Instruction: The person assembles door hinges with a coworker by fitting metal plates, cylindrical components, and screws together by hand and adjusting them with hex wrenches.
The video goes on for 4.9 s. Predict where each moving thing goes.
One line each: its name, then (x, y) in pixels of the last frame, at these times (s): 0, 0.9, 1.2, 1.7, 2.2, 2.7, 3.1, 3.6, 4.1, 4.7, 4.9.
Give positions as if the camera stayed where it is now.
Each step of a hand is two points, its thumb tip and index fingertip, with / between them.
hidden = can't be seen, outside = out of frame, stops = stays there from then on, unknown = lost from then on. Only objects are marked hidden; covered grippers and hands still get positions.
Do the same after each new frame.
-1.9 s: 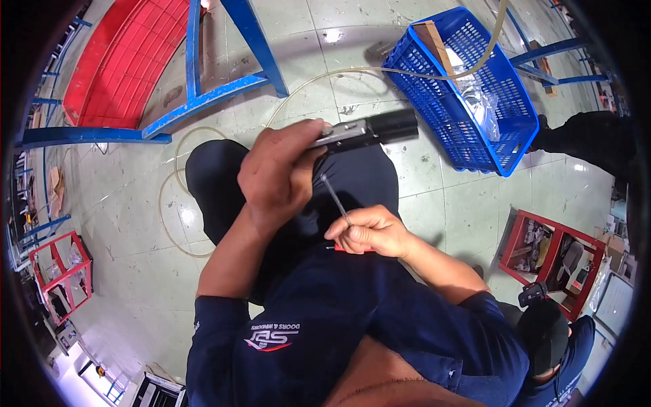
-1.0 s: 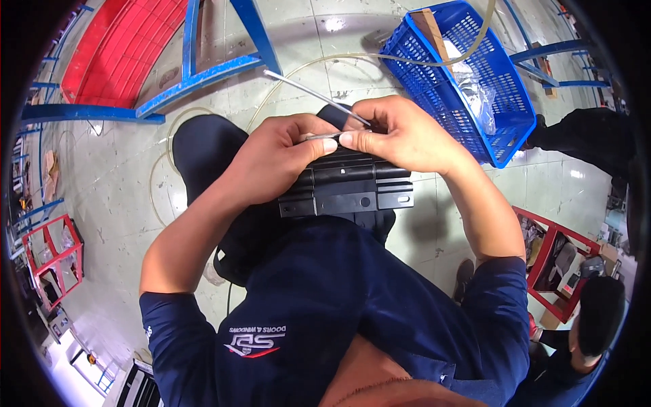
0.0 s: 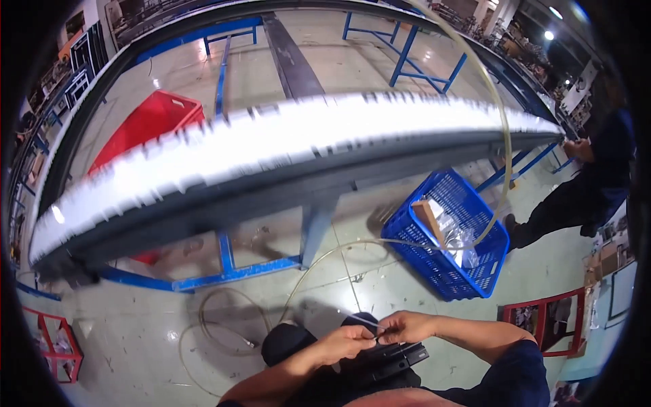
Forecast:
black door hinge with silver plate: (384, 357) (598, 333) (589, 256) (579, 240) hidden hidden hidden hidden hidden hidden hidden
red T-handle hex wrench: (364, 321) (569, 131) (556, 146) (568, 154) (571, 387) hidden hidden hidden hidden hidden hidden
left hand: (372, 341)/(373, 344) (176, 28)/(346, 11) unknown
right hand: (379, 344)/(382, 344) (604, 223)/(596, 238) (585, 197)/(583, 208) (577, 195)/(577, 204) unknown

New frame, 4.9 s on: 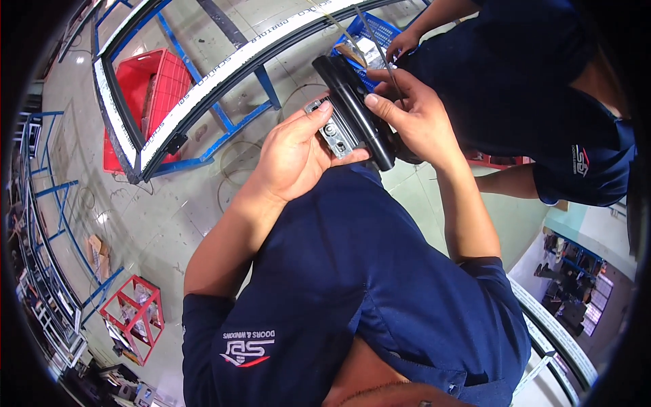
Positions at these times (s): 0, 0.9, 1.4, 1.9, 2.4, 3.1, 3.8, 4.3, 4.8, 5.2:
black door hinge with silver plate: (351, 114) (336, 114) (331, 115) (334, 122) (324, 123) (323, 119) (323, 154) (345, 195) (350, 197) (354, 195)
red T-handle hex wrench: (387, 66) (306, 115) (287, 131) (302, 128) (298, 153) (304, 157) (318, 175) (335, 194) (320, 184) (327, 186)
left hand: (322, 100)/(349, 90) (314, 97)/(333, 77) (311, 106)/(327, 87) (313, 113)/(330, 91) (304, 113)/(327, 96) (299, 119)/(303, 79) (301, 166)/(307, 116) (322, 198)/(332, 185) (325, 202)/(337, 189) (330, 202)/(339, 190)
right hand: (368, 100)/(371, 78) (332, 144)/(333, 122) (324, 149)/(328, 131) (333, 153)/(339, 129) (324, 179)/(320, 138) (335, 163)/(326, 132) (353, 186)/(333, 159) (377, 198)/(351, 189) (359, 196)/(360, 185) (364, 191)/(361, 181)

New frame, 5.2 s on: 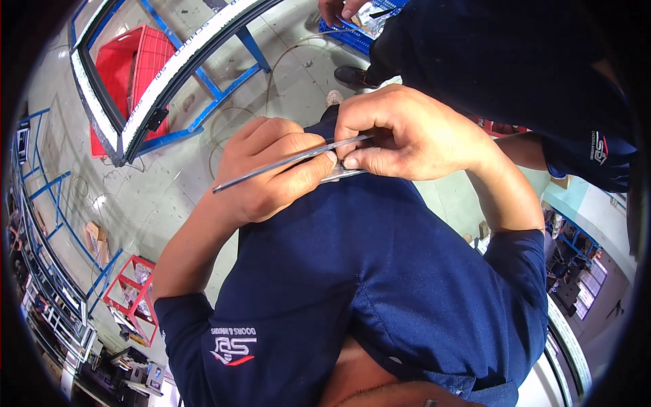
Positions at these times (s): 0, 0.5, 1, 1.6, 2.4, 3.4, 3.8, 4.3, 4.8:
black door hinge with silver plate: (343, 165) (337, 149) (299, 130) (308, 141) (317, 158) (313, 154) (311, 159) (314, 166) (308, 169)
red T-handle hex wrench: (310, 155) (317, 129) (423, 69) (379, 62) (353, 103) (346, 108) (367, 110) (370, 103) (342, 153)
left hand: (317, 172)/(325, 159) (316, 169)/(328, 146) (266, 109)/(271, 95) (280, 105)/(295, 106) (292, 122)/(303, 127) (290, 137)/(300, 117) (280, 173)/(299, 158) (284, 184)/(298, 179) (283, 196)/(300, 189)
right hand: (354, 160)/(350, 149) (365, 139)/(351, 136) (418, 52)/(396, 47) (370, 55)/(354, 61) (310, 107)/(320, 123) (326, 127)/(325, 112) (400, 154)/(340, 82) (389, 123)/(375, 106) (382, 145)/(364, 137)

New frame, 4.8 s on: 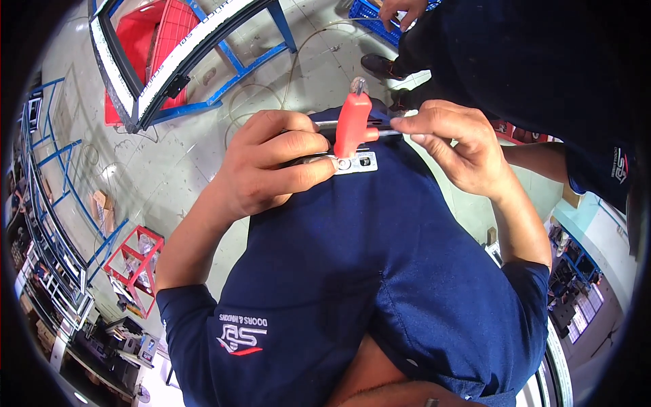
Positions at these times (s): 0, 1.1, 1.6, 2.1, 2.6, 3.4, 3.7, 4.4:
black door hinge with silver plate: (341, 146) (346, 146) (349, 126) (351, 117) (354, 124) (356, 145) (358, 143) (354, 135)
red T-handle hex wrench: (378, 132) (402, 111) (344, 118) (355, 46) (360, 38) (373, 86) (382, 85) (522, 104)
left hand: (309, 171)/(330, 165) (310, 165)/(330, 160) (319, 138)/(326, 119) (333, 83)/(341, 74) (341, 81)/(352, 79) (341, 101)/(356, 94) (341, 98)/(359, 91) (333, 97)/(353, 98)
right hand: (420, 131)/(403, 119) (409, 127)/(405, 117) (359, 144)/(356, 117) (362, 80)/(361, 75) (372, 63)/(368, 77) (365, 108)/(387, 115) (377, 90)/(391, 106) (495, 88)/(478, 71)

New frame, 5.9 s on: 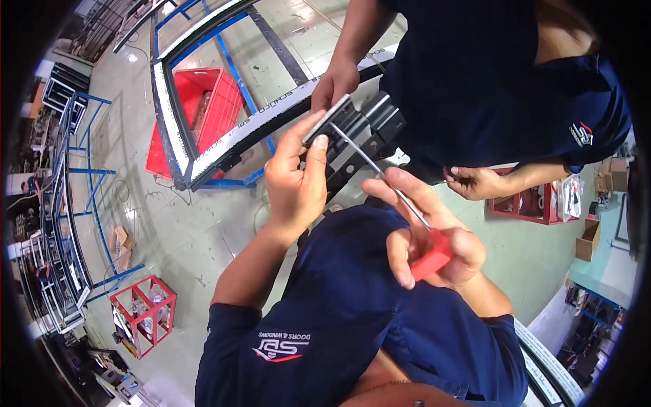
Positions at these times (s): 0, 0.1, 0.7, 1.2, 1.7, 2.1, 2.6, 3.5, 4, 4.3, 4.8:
black door hinge with silver plate: (351, 137) (342, 133) (353, 114) (364, 105) (360, 106) (362, 111) (363, 119) (380, 137) (370, 134) (364, 134) (379, 126)
red T-handle hex wrench: (395, 189) (387, 176) (387, 181) (388, 180) (387, 171) (396, 173) (395, 177) (418, 191) (428, 220) (426, 216) (431, 218)
left hand: (323, 139)/(319, 116) (310, 137)/(305, 113) (327, 143)/(328, 126) (339, 133)/(336, 119) (331, 132)/(326, 116) (335, 135)/(333, 109) (343, 135)/(340, 112) (355, 150)/(364, 138) (346, 163)/(357, 153) (345, 155)/(353, 151) (360, 154)/(371, 147)
right hand: (484, 221)/(397, 167) (436, 206)/(394, 165) (417, 200)/(405, 223) (420, 200)/(401, 206) (403, 200)/(392, 196) (389, 199)/(401, 183) (399, 192)/(403, 171) (409, 213)/(420, 202) (422, 222)/(432, 209) (421, 224)/(431, 213) (426, 226)/(435, 216)

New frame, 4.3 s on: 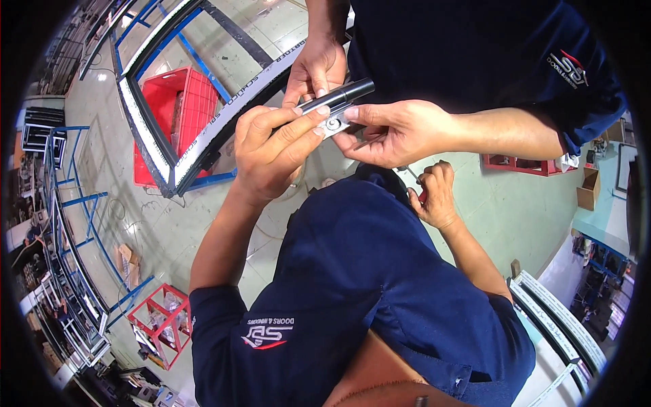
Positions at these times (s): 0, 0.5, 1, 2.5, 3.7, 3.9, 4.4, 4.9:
black door hinge with silver plate: (329, 109) (346, 97) (357, 92) (415, 99) (395, 115) (392, 120) (376, 140) (376, 149)
red T-handle hex wrench: (416, 181) (422, 183) (426, 181) (426, 183) (426, 183) (427, 184) (434, 183) (438, 167)
left hand: (313, 134)/(319, 129) (331, 130)/(340, 121) (342, 124)/(354, 115) (383, 109)/(413, 98) (383, 77)/(393, 74) (379, 85)/(387, 82) (359, 110)/(369, 106) (356, 118)/(362, 112)
right hand: (413, 190)/(422, 177) (418, 191)/(426, 180) (423, 192)/(431, 182) (423, 195)/(431, 187) (420, 192)/(429, 185) (421, 193)/(430, 186) (427, 194)/(435, 186) (427, 194)/(437, 189)

